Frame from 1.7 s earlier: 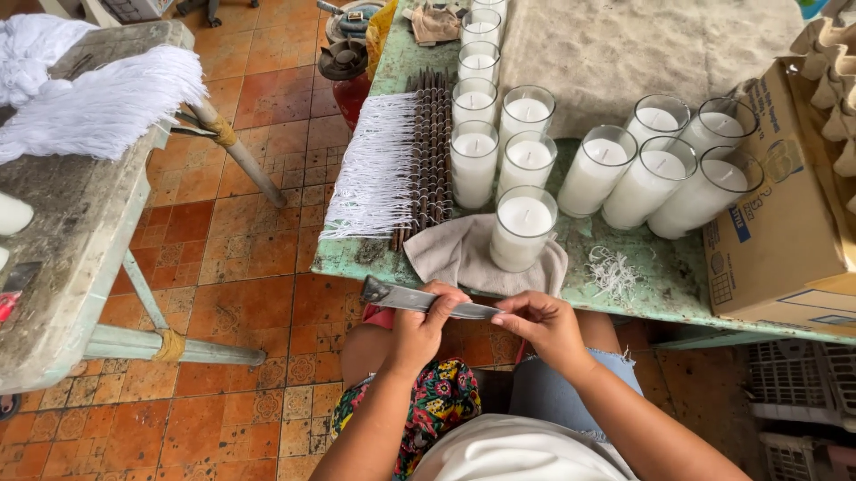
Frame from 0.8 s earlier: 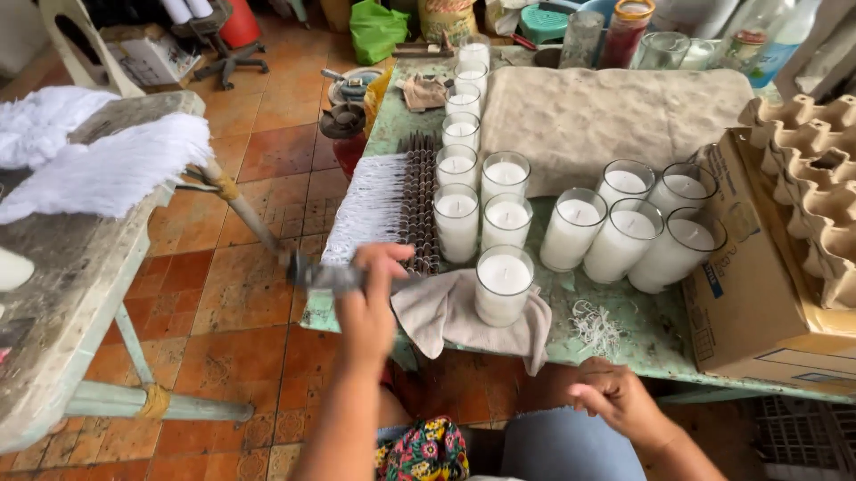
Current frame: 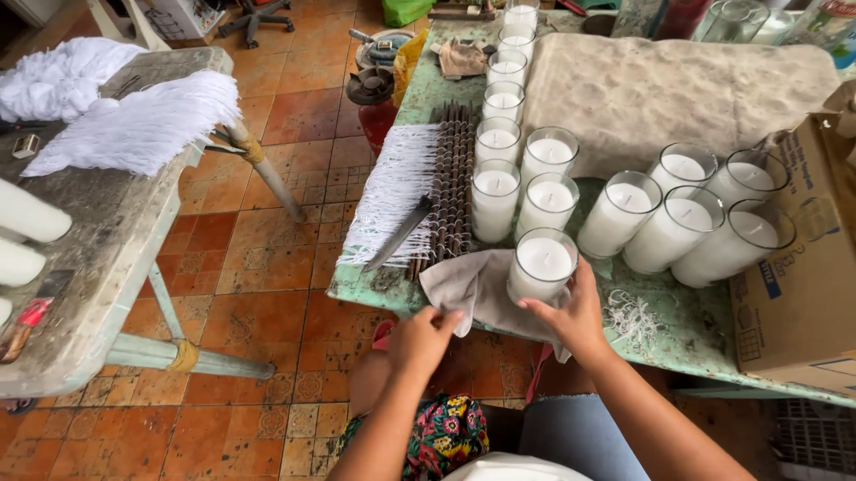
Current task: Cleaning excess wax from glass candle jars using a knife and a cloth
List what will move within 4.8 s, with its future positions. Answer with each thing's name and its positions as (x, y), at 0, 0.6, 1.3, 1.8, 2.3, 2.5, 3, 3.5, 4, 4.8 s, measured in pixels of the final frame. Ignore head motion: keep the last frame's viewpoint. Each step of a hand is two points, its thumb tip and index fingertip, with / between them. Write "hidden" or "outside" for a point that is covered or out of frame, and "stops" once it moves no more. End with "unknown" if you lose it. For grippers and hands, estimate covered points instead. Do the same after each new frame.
knife with dark handle: (400, 232) (400, 232) (400, 232) (400, 232) (400, 232) (400, 232) (400, 232) (408, 222) (352, 230) (471, 348)
white candle in glass jar: (540, 270) (569, 295) (533, 292) (559, 316) (561, 312) (574, 311) (570, 300) (545, 278) (548, 284) (538, 291)
small beige cloth: (484, 291) (252, 356) (526, 384) (488, 394) (420, 418) (442, 409) (504, 326) (510, 330) stops
left hand: (462, 313)/(445, 322) (175, 341)/(173, 338) (532, 360)/(534, 347) (471, 332)/(480, 335) (497, 362)/(526, 338) (517, 368)/(550, 347) (510, 248)/(511, 239) (404, 234)/(395, 230) (352, 230)/(346, 226) (507, 351)/(514, 352)
right hand: (522, 301)/(567, 247) (588, 301)/(561, 250) (533, 287)/(525, 279) (544, 327)/(578, 269) (555, 307)/(569, 267) (569, 304)/(573, 268) (564, 285)/(584, 274) (516, 283)/(564, 242) (565, 254)/(559, 253) (539, 288)/(520, 258)

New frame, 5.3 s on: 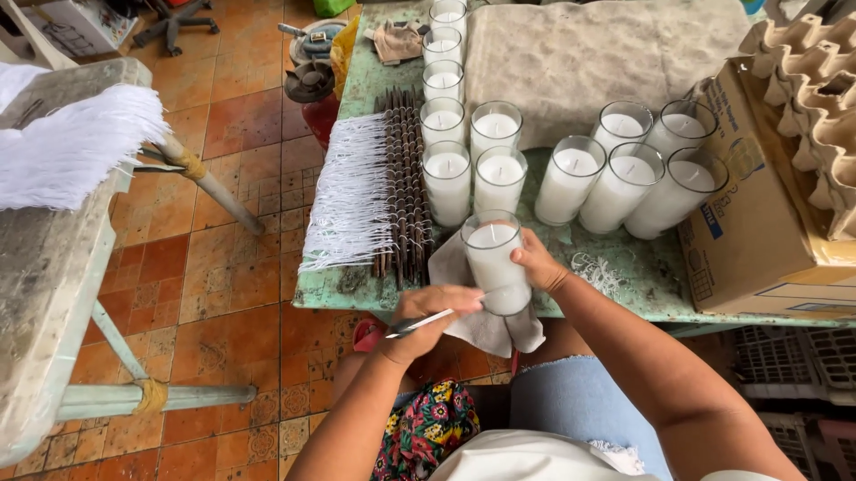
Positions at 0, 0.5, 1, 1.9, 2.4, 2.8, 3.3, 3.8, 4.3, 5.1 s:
knife with dark handle: (431, 319) (437, 331) (441, 330) (423, 280) (443, 302) (434, 306) (421, 285) (450, 292) (444, 298) (460, 249)
left hand: (471, 305)/(479, 307) (476, 312)/(489, 314) (481, 311)/(492, 313) (443, 281)/(447, 276) (476, 297)/(480, 294) (466, 305)/(470, 301) (455, 285)/(458, 285) (465, 286)/(470, 257) (456, 290)/(465, 265) (473, 253)/(495, 239)
right hand: (497, 251)/(482, 235) (493, 244)/(479, 234) (499, 245)/(480, 230) (524, 266)/(475, 246) (512, 243)/(475, 223) (515, 243)/(473, 221) (510, 208)/(473, 221) (507, 259)/(516, 216) (497, 282)/(513, 237) (551, 267)/(478, 299)

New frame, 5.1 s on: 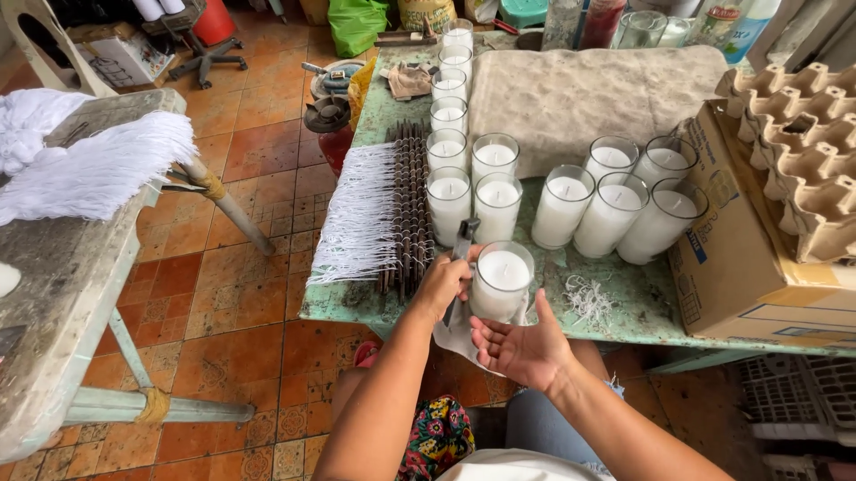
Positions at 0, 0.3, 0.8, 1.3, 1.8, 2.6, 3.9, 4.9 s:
knife with dark handle: (457, 267) (456, 307) (428, 371) (436, 326) (446, 320) (431, 284) (372, 244) (372, 244)
white candle in glass jar: (500, 282) (501, 325) (501, 325) (502, 335) (502, 329) (510, 316) (520, 283) (551, 342)
small beige cloth: (468, 327) (468, 327) (468, 327) (468, 327) (468, 327) (468, 327) (468, 327) (280, 373)
left hand: (470, 272)/(491, 260) (458, 321)/(488, 305) (474, 364)/(469, 369) (475, 322)/(480, 310) (476, 326)/(483, 315) (450, 286)/(458, 274) (536, 305)/(506, 240) (176, 397)/(207, 360)
right hand: (545, 289)/(475, 318) (521, 297)/(478, 304) (522, 298)/(477, 326) (518, 303)/(488, 325) (522, 301)/(485, 325) (535, 288)/(484, 314) (509, 325)/(563, 252) (545, 362)/(542, 307)

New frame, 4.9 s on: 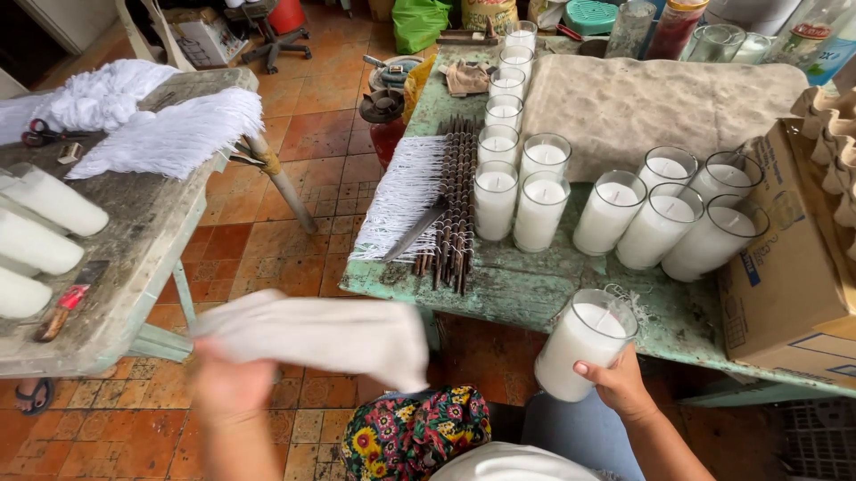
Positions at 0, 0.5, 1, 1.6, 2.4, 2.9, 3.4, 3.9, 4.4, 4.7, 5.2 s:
white candle in glass jar: (583, 346) (534, 343) (543, 358) (529, 401) (540, 385) (532, 399) (542, 398) (545, 398) (551, 440) (556, 454) (537, 381)
small beige cloth: (321, 334) (267, 397) (272, 403) (510, 334) (625, 329) (583, 326) (480, 309) (478, 297) (543, 351) (569, 367) (496, 341)
left hand: (230, 340)/(258, 312) (240, 367)/(240, 374) (263, 354)/(253, 362) (471, 315)/(486, 308) (511, 311)/(542, 310) (522, 327)/(534, 297) (434, 256)/(434, 229) (480, 272)/(495, 260) (529, 358)/(536, 345) (566, 397)/(545, 387) (514, 334)/(515, 317)
right hand: (575, 364)/(578, 311) (521, 376)/(530, 308) (544, 390)/(526, 317) (555, 410)/(512, 353) (541, 386)/(510, 354) (541, 386)/(499, 367) (551, 392)/(496, 371) (565, 405)/(516, 380) (559, 430)/(509, 395) (561, 445)/(511, 407) (520, 409)/(519, 350)

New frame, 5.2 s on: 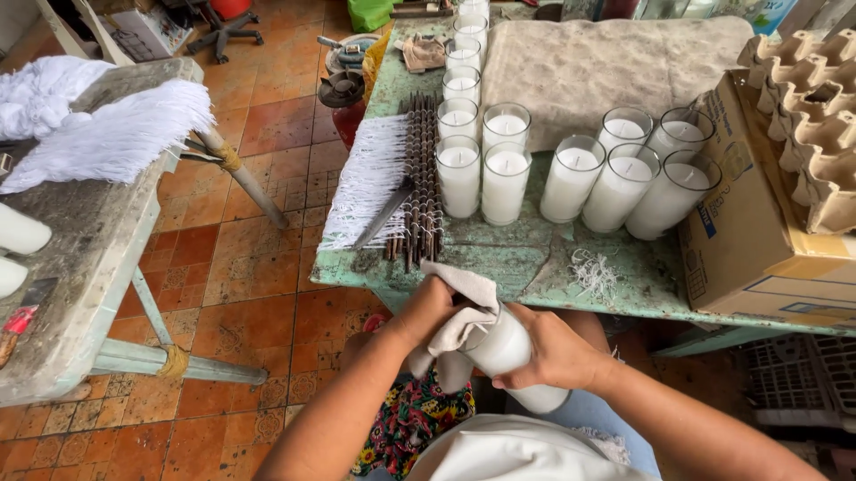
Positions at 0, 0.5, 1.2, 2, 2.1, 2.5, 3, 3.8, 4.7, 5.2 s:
white candle in glass jar: (514, 355) (535, 361) (507, 366) (500, 366) (498, 371) (502, 354) (492, 354) (504, 368) (536, 323) (521, 320)
small beige cloth: (455, 323) (452, 296) (509, 307) (484, 291) (491, 296) (485, 281) (500, 277) (505, 289) (417, 284) (439, 325)
left hand: (488, 312)/(489, 295) (457, 284)/(466, 266) (490, 273)/(467, 304) (465, 251)/(454, 289) (484, 253)/(475, 287) (459, 241)/(460, 276) (492, 249)/(476, 280) (485, 242)/(484, 276) (392, 242)/(397, 229) (506, 351)/(514, 335)
right hand: (498, 384)/(494, 327) (547, 348)/(494, 333) (506, 341)/(489, 321) (490, 351)/(490, 318) (481, 346)/(484, 312) (510, 353)/(486, 298) (497, 357)/(494, 297) (460, 322)/(477, 253) (513, 369)/(533, 280) (508, 355)/(525, 283)

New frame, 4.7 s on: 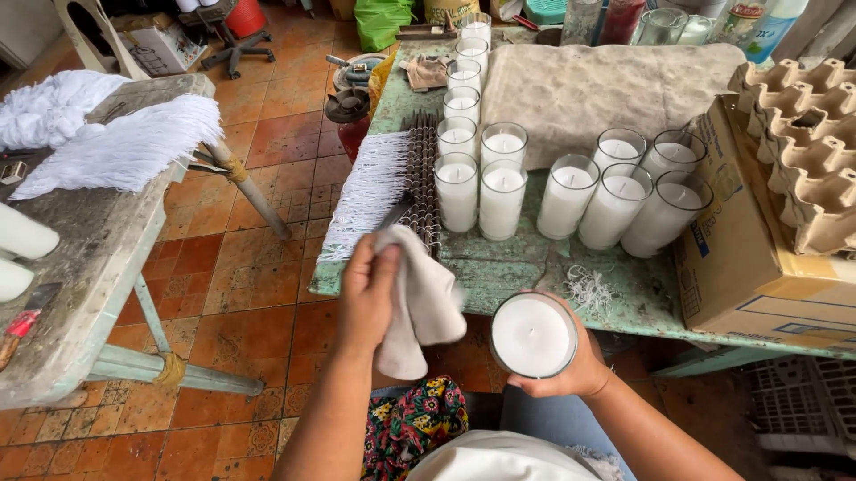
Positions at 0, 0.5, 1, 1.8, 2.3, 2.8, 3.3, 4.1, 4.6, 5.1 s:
white candle in glass jar: (534, 338) (519, 335) (512, 350) (525, 327) (535, 332) (504, 400) (505, 410) (509, 419) (514, 394) (520, 391)
small beige cloth: (415, 297) (435, 338) (505, 306) (491, 326) (412, 300) (553, 330) (531, 359) (527, 367) (463, 349) (516, 320)
left hand: (391, 253)/(397, 242) (502, 366)/(510, 349) (497, 337)/(514, 329) (486, 339)/(486, 342) (395, 263)/(374, 266) (485, 334)/(508, 321) (496, 353)/(491, 345) (497, 364)/(497, 350) (486, 338)/(476, 341) (496, 326)/(479, 326)
right hand: (510, 384)/(531, 294) (505, 370)/(523, 297) (511, 391)/(512, 306) (515, 359)/(536, 287) (526, 373)/(547, 288) (533, 443)/(493, 383) (506, 433)/(501, 378) (536, 412)/(487, 375) (527, 416)/(495, 356) (536, 412)/(496, 362)

